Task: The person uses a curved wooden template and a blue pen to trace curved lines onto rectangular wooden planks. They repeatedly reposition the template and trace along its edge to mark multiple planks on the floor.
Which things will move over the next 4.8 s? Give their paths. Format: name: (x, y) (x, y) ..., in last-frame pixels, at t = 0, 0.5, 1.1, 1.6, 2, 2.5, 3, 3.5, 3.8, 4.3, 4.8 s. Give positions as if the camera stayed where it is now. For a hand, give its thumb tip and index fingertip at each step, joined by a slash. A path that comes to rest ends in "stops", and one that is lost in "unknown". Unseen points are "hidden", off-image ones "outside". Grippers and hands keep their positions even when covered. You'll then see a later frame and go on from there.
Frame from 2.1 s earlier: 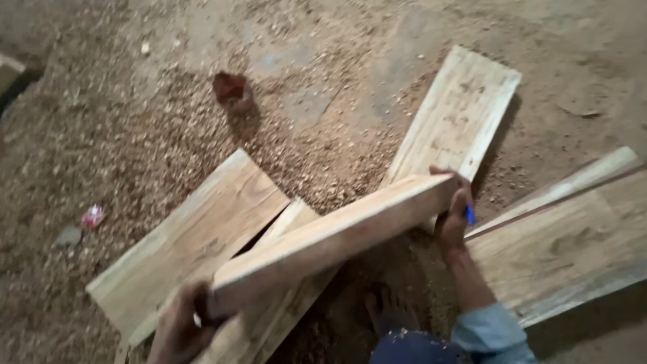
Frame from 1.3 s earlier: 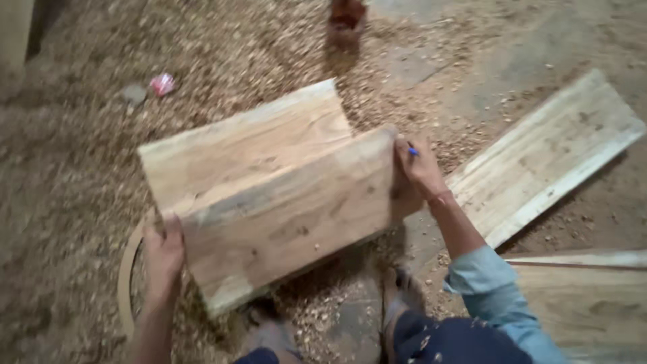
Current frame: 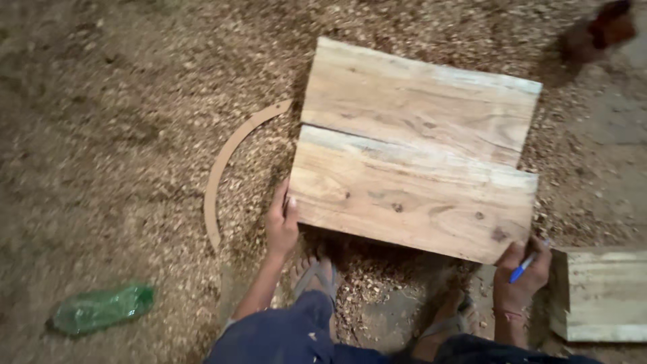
wooden plank with pale edge: (412, 196) (389, 214) (385, 212) (355, 185) (433, 158) (388, 173) (396, 183) (431, 197) stops
curved wooden template: (219, 164) (219, 164) (219, 164) (219, 164) (219, 164) (219, 164) (219, 164) (219, 164) (233, 141) (247, 163) (396, 174)
blue-capped pen: (523, 267) (498, 309) (509, 307) (473, 282) (591, 302) (561, 285) (502, 252) (372, 240) (393, 264) (455, 258) (525, 252)
left hand: (292, 199)/(287, 179) (277, 195)/(265, 187) (269, 188)/(273, 187) (234, 168)/(225, 141) (514, 197)/(526, 168) (402, 188)/(388, 177) (280, 182)/(276, 178) (254, 202)/(236, 187) (230, 225)/(208, 212) (241, 249)/(235, 247) (305, 226)/(300, 206)
right hand: (518, 243)/(531, 238) (486, 281)/(499, 273) (499, 283)/(517, 271) (452, 257)/(460, 242) (593, 265)/(592, 241) (547, 254)/(555, 237) (483, 228)/(506, 219) (368, 224)/(362, 204) (364, 255)/(351, 225) (370, 133)/(379, 107) (496, 208)/(515, 185)

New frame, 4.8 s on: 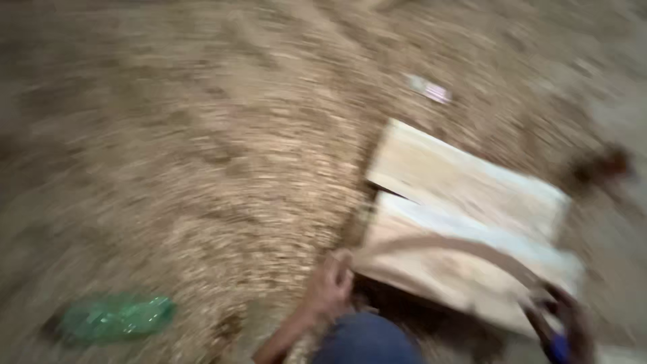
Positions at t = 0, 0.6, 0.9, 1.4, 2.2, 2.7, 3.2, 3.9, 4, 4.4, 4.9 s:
curved wooden template: (450, 243) (480, 282) (468, 279) (460, 278) (464, 282) (466, 284) (466, 282) (470, 282) (470, 282) (467, 282) (475, 285)
blue-capped pen: (554, 339) outside outside outside stops
left hand: (349, 273)/(346, 253) (388, 288)/(394, 268) (358, 287)/(362, 276) (357, 289)/(361, 280) (353, 291)/(359, 284) (353, 290)/(360, 285) (353, 291)/(363, 284) (377, 275)/(395, 272) (385, 275)/(399, 274) (404, 273)/(417, 281) (408, 279)/(469, 303)
right hand: (528, 293)/(545, 275) (547, 355)/(547, 348) (543, 359)/(536, 349) (547, 357)/(538, 349) (542, 357)/(543, 355) (542, 357)/(545, 352) (543, 354)/(542, 355) (544, 355)/(540, 349) stops

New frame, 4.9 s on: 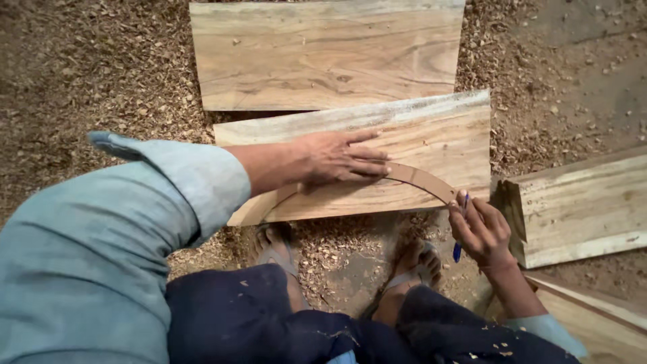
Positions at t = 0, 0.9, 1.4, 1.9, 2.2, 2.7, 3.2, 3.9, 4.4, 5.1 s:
curved wooden template: (364, 167) (415, 164) (429, 167) (420, 169) (425, 169) (420, 172) (412, 172) (408, 174) (362, 173) (422, 183)
blue-capped pen: (461, 229) (335, 231) (339, 232) (336, 223) (337, 222) (340, 222) (421, 218) (515, 249) (278, 153) (248, 207)
left hand: (297, 190)/(374, 183) (398, 164)/(422, 167) (407, 147)/(433, 150) (381, 163)/(412, 174) (385, 151)/(416, 173) (382, 165)/(410, 176) (376, 165)/(404, 179) (350, 181)/(403, 182) (341, 191)/(408, 179) (333, 201)/(403, 181)
right hand: (457, 204)/(454, 200) (305, 237)/(299, 213) (310, 244)/(304, 214) (330, 199)/(330, 193) (281, 258)/(269, 233) (311, 207)/(307, 200) (394, 189)/(396, 186) (484, 214)/(489, 211) (264, 180)/(256, 175) (249, 220)/(242, 219)

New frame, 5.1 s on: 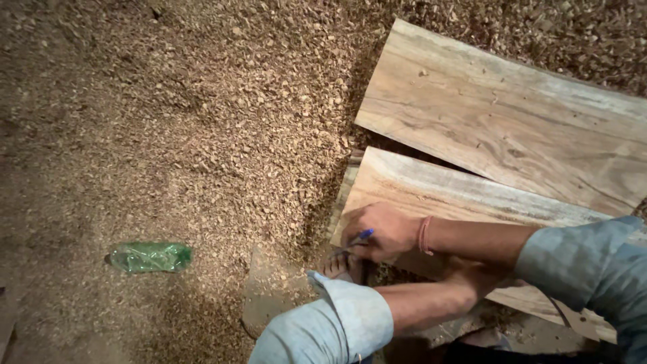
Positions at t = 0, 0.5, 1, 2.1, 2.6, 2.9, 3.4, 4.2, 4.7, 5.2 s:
curved wooden template: (546, 293) (534, 282) (461, 242) (473, 242) (508, 257) (483, 246) (491, 222) (494, 223) (483, 217) (484, 218)
blue-capped pen: (359, 238) (386, 232) (517, 251) outside (592, 363) (574, 353) (591, 335) (609, 346) (592, 337) (592, 336)
left hand: (432, 260)/(517, 276) (427, 262)/(518, 277) (422, 256)/(514, 281) (424, 231)/(508, 276) (444, 225)/(514, 246) (376, 259)/(387, 240) (362, 232)/(381, 215) (361, 227)/(370, 218) (358, 225)/(368, 216) (358, 229)/(365, 222)
right hand: (356, 252)/(348, 247) (379, 249)/(377, 240) (496, 261)/(487, 245) outside (585, 342)/(590, 327) (582, 344)/(572, 319) (593, 319)/(587, 300) (596, 316)/(596, 310) (595, 315)/(587, 303) (591, 319)/(589, 302)

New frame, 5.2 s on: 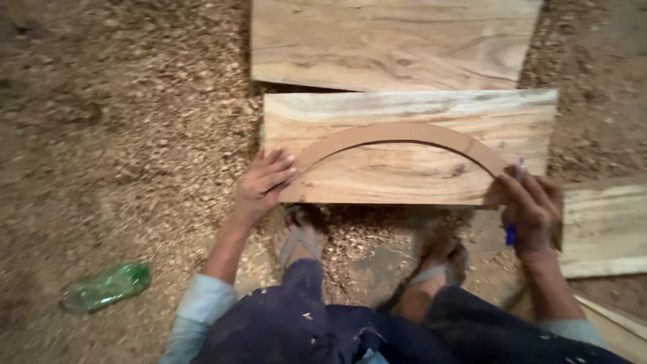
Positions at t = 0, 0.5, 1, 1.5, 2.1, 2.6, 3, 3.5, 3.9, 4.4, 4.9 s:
curved wooden template: (396, 131) (404, 132) (403, 130) (399, 131) (408, 132) (419, 133) (435, 136) (448, 140) (441, 137) (436, 137) (430, 138)
blue-capped pen: (516, 205) (520, 206) (510, 207) (511, 203) (457, 185) (459, 189) (350, 213) (356, 225) (375, 201) (367, 189) (407, 176)
left hand: (289, 180)/(293, 171) (291, 179)/(293, 173) (282, 166)/(298, 161) (314, 138)/(382, 137) (315, 130)/(382, 147) (400, 144)/(426, 144) (432, 101)/(454, 98) (441, 95)/(466, 96) (435, 99)/(462, 98) (444, 107)/(462, 100) (406, 150)/(434, 150)
right hand: (512, 192)/(504, 176) (515, 188)/(507, 175) (513, 198)/(502, 175) (518, 193)/(504, 176) (457, 166)/(454, 155) (445, 171)/(446, 159) (318, 215)/(313, 192) (321, 221)/(320, 183) (332, 205)/(329, 179) (337, 187)/(334, 181) (374, 152)/(376, 146)

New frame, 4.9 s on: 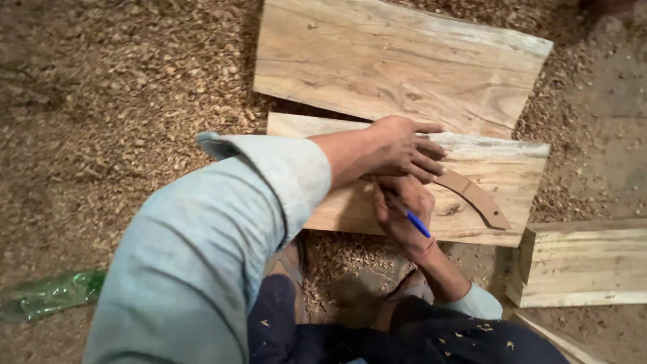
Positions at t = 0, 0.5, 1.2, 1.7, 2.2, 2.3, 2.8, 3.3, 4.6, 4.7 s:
curved wooden template: (425, 170) (418, 173) (423, 174) (426, 173) (429, 174) (429, 174) (406, 162) (421, 172) (396, 164) (392, 161)
blue-capped pen: (408, 214) (453, 226) (513, 269) (534, 274) (540, 269) (557, 271) (364, 132) (296, 172) (397, 140) (427, 140)
left hand: (401, 179)/(426, 181) (390, 170)/(425, 183) (380, 175)/(426, 184) (376, 174)/(421, 183) (389, 186)/(431, 181) (382, 183)/(427, 183) (379, 165)/(418, 159) (385, 175)/(424, 169) (366, 175)/(409, 180) (358, 172)/(402, 181)
right hand: (377, 185)/(380, 181) (428, 193)/(433, 188) (496, 238)/(502, 237) (510, 242)/(513, 238) (518, 233)/(515, 232) (536, 235)/(535, 233) (342, 160)/(329, 153) (286, 191)/(276, 185) (376, 161)/(370, 155) (403, 158)/(391, 151)

